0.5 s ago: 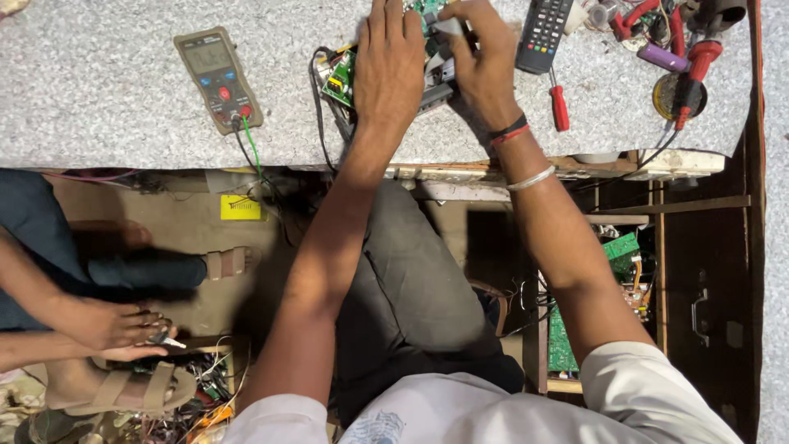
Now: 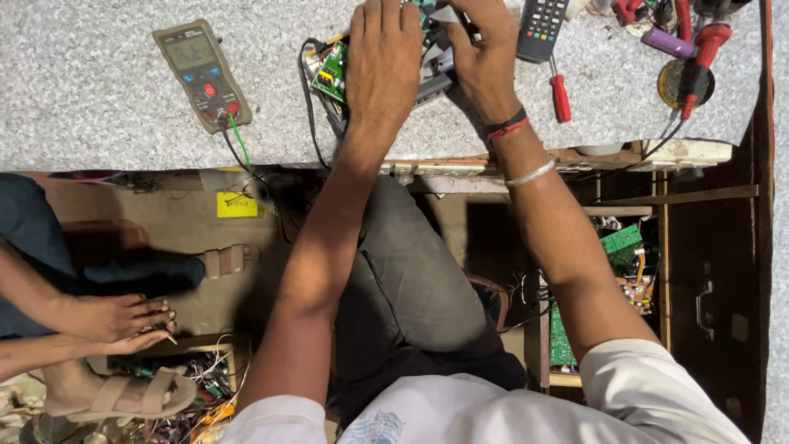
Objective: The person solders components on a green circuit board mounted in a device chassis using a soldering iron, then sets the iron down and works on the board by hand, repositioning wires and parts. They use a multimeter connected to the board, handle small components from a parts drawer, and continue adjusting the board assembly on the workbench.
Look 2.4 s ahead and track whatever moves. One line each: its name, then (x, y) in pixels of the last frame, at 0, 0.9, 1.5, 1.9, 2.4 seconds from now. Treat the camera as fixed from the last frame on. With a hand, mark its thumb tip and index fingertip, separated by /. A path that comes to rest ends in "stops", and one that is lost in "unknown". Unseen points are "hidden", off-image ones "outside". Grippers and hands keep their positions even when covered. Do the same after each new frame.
small green circuit board with ribbon cable: (430, 15) (431, 8) (425, 13) (412, 13) (416, 22)
left hand: (412, 33)/(405, 11) (424, 28)/(406, 10) (426, 36)/(409, 8) (400, 42)/(395, 14) (413, 52)/(403, 20)
right hand: (448, 23)/outside (444, 27)/outside (440, 40)/(431, 2) (419, 45)/(415, 22) (425, 69)/(423, 32)

